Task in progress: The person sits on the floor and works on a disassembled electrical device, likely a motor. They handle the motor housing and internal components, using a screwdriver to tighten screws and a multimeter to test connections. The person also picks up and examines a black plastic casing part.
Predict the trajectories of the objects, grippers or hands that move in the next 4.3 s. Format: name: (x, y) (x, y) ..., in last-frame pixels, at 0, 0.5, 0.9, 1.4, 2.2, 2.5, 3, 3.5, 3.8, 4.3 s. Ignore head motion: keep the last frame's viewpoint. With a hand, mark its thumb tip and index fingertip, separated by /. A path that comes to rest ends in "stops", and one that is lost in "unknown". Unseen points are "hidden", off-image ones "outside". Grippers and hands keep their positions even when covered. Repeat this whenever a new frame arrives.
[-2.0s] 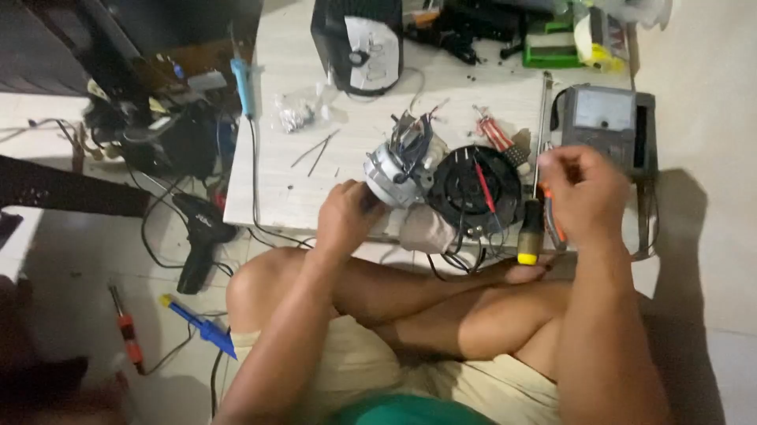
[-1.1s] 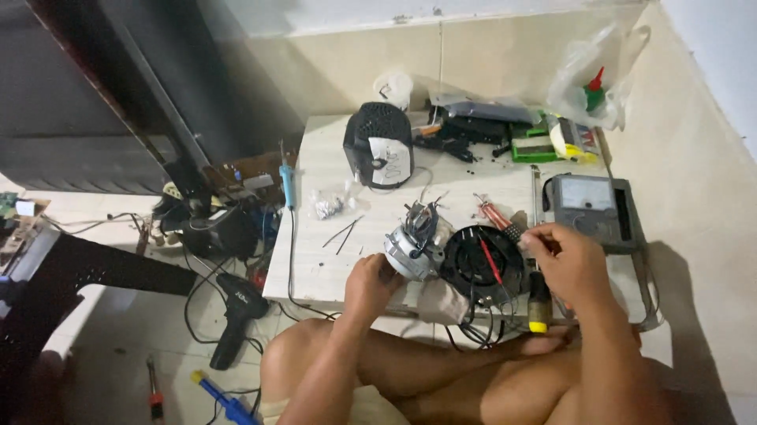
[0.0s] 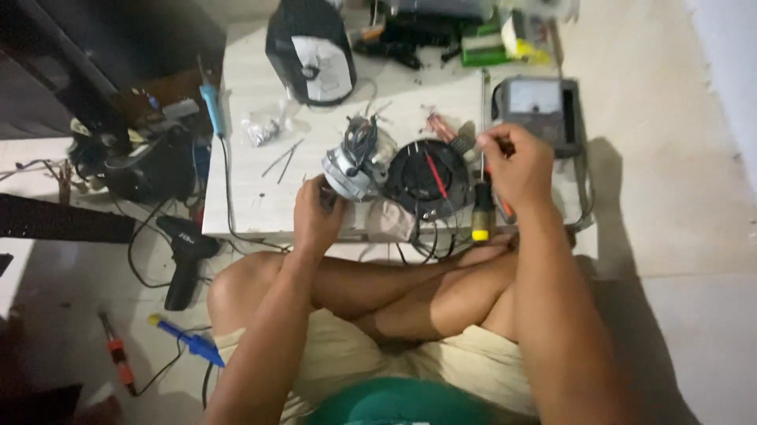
silver electric motor: (356, 165) (366, 148) (366, 148) (366, 148) (341, 148) (349, 142) (347, 147) (356, 150) (350, 149) (350, 148)
round black motor cover: (426, 177) (426, 177) (426, 177) (426, 177) (426, 177) (426, 177) (426, 177) (426, 164) (434, 151) (429, 160)
left hand: (347, 197)/(330, 180) (371, 240)/(358, 232) (377, 282)/(361, 280) (359, 221)/(338, 199) (353, 189)/(319, 124) (344, 182)/(334, 109) (344, 187)/(314, 121) (322, 174)/(324, 169) (315, 163)/(325, 165) (312, 145)/(302, 126)
right hand: (479, 141)/(485, 139) (557, 131)/(541, 119) (561, 147)/(538, 134) (519, 137)/(519, 123) (501, 129)/(498, 125) (487, 139)/(488, 133) (468, 145)/(470, 139) (400, 198)/(397, 149) (399, 187)/(408, 168) (390, 187)/(397, 185)

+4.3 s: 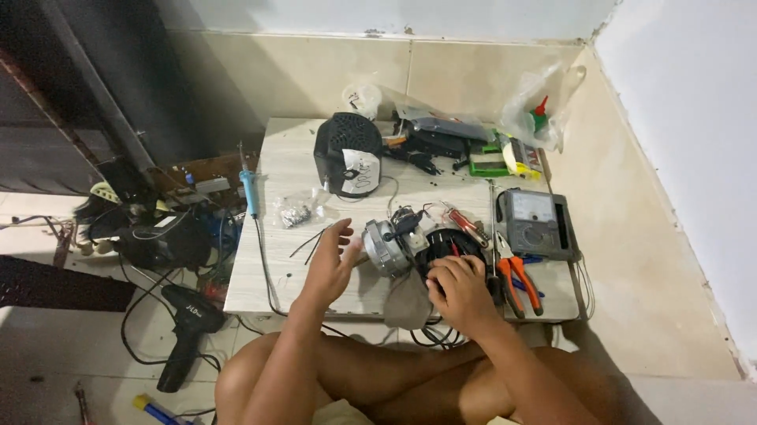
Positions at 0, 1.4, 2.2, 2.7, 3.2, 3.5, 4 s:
silver electric motor: (390, 244) (381, 235) (370, 235) (377, 234) stops
red multimeter probe: (455, 249) (455, 249) (451, 259) (463, 259) (419, 396) (414, 397) (420, 392)
black multimeter probe: hidden (481, 264) (458, 261) (441, 325) (423, 392) (414, 388) hidden
left hand: (360, 240)/(347, 221) (382, 251)/(357, 213) (376, 239)/(345, 215) (344, 231)/(323, 217) (414, 307)/(405, 308) (426, 308)/(419, 300) (385, 391)/(395, 383)
right hand: (423, 281)/(429, 279) (477, 271)/(489, 260) (452, 279)/(468, 265) (461, 279)/(477, 264) (430, 415)/(427, 398) (437, 412)/(433, 401) (504, 336)/(497, 324)

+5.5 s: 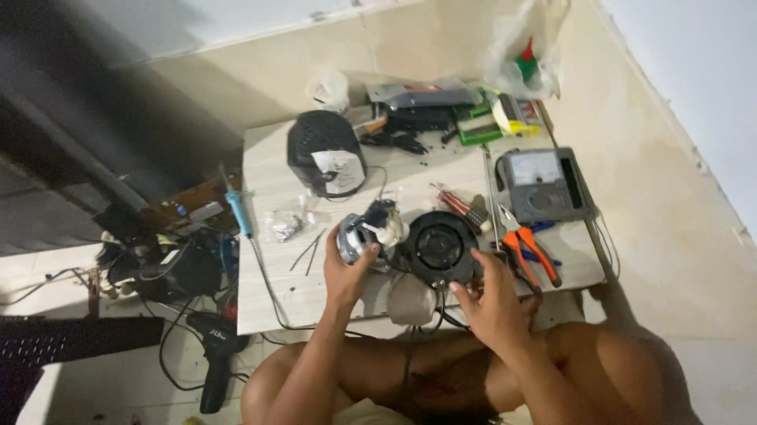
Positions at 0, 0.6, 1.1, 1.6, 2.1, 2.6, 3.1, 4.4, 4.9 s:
silver electric motor: (365, 235) (331, 252) (324, 251) (311, 260) (302, 256) (326, 255) (339, 255) (347, 255) (358, 263)
round black motor cover: (441, 248) (389, 279) (390, 279) (382, 287) (378, 285) (394, 288) (394, 293) (394, 289) (388, 311)
left hand: (385, 245)/(344, 222) (306, 268)/(325, 252) (287, 264)/(304, 250) (276, 276)/(294, 252) (279, 277)/(298, 247) (300, 276)/(326, 250) (316, 272)/(336, 247) (335, 274)/(339, 245) (354, 290)/(337, 238)
right hand: (456, 283)/(476, 250) (539, 409)/(466, 339) unknown

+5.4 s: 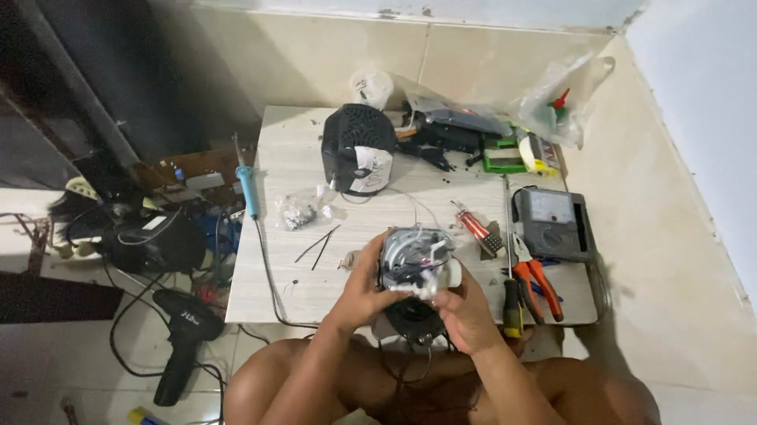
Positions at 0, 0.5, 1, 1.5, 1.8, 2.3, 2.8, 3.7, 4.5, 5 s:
silver electric motor: (418, 262) (413, 257) (383, 253) (350, 242) (354, 242) (365, 244) (376, 250) (394, 271) (387, 278) (385, 272)
round black motor cover: (412, 316) (414, 312) (415, 309) (414, 287) (419, 284) (440, 256) stops
thin white cord: (416, 203) (416, 203) hidden hidden hidden hidden hidden hidden (404, 231) (421, 254)
left hand: (409, 293)/(394, 231) (361, 271)/(388, 224) (346, 261)/(357, 215) (306, 243)/(328, 225) (308, 246)/(330, 230) (329, 247)/(332, 225) (344, 257)/(345, 216) (354, 264)/(378, 228) (382, 266)/(374, 243) (381, 266)/(371, 244)
right hand: (436, 296)/(432, 255) (409, 302)/(441, 228) (377, 297)/(404, 208) (448, 292)/(470, 275) (440, 289)/(448, 280) (461, 263)/(471, 257) (458, 276)/(493, 253) (390, 312)/(423, 231) (405, 301)/(410, 232) (469, 233)/(454, 230)

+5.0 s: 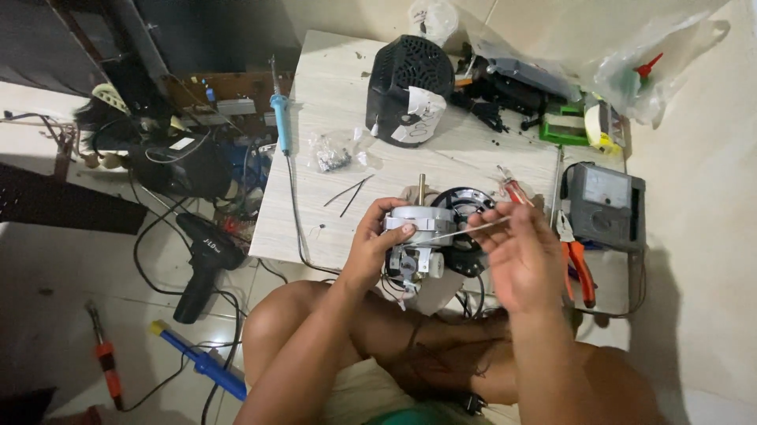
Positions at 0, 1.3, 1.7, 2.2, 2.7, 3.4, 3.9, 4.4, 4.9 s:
silver electric motor: (416, 240) (404, 241) (411, 240) (421, 246) (438, 231) (425, 228) (412, 238) (404, 240) (405, 240)
thin white cord: (471, 229) (384, 167) (324, 189) stops
left hand: (414, 233)/(405, 207) (374, 217)/(380, 201) (378, 223)/(388, 197) (403, 224)/(409, 204) (413, 232)/(413, 198) (390, 231)/(398, 200) (385, 203)/(398, 196) (405, 221)/(394, 201) (395, 223)/(396, 202)
right hand: (522, 212)/(505, 206) (422, 135)/(411, 130) (402, 301)/(449, 190) (409, 284)/(450, 197) (433, 268)/(455, 197) (445, 221)/(448, 191) (420, 237)/(430, 196) (423, 235)/(433, 193) (490, 268)/(509, 255)

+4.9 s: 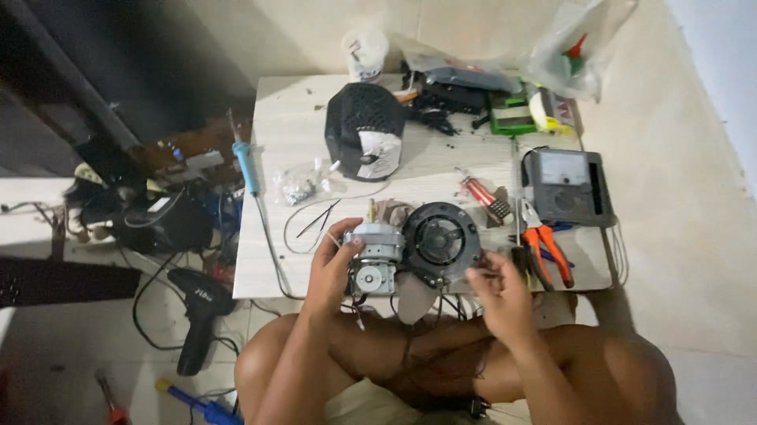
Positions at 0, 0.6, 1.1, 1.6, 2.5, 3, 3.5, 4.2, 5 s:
silver electric motor: (374, 259) (385, 257) (372, 261) (375, 258) (388, 243) (388, 251) (389, 258) (378, 271) (366, 272)
round black motor cover: (440, 240) (446, 237) (440, 237) (440, 234) (453, 227) stops
long black plastic casing part: (453, 98) (453, 98) (453, 98) (453, 98) (453, 98) (443, 77) (462, 74) (549, 116) (425, 254)
right hand: (459, 271)/(478, 255) (466, 277)/(467, 264) (464, 282)/(473, 278) (450, 285)/(464, 270) (471, 133)/(464, 114) (451, 92)/(444, 55) (476, 96)/(468, 48) (586, 177)/(568, 71) (440, 290)/(422, 227)

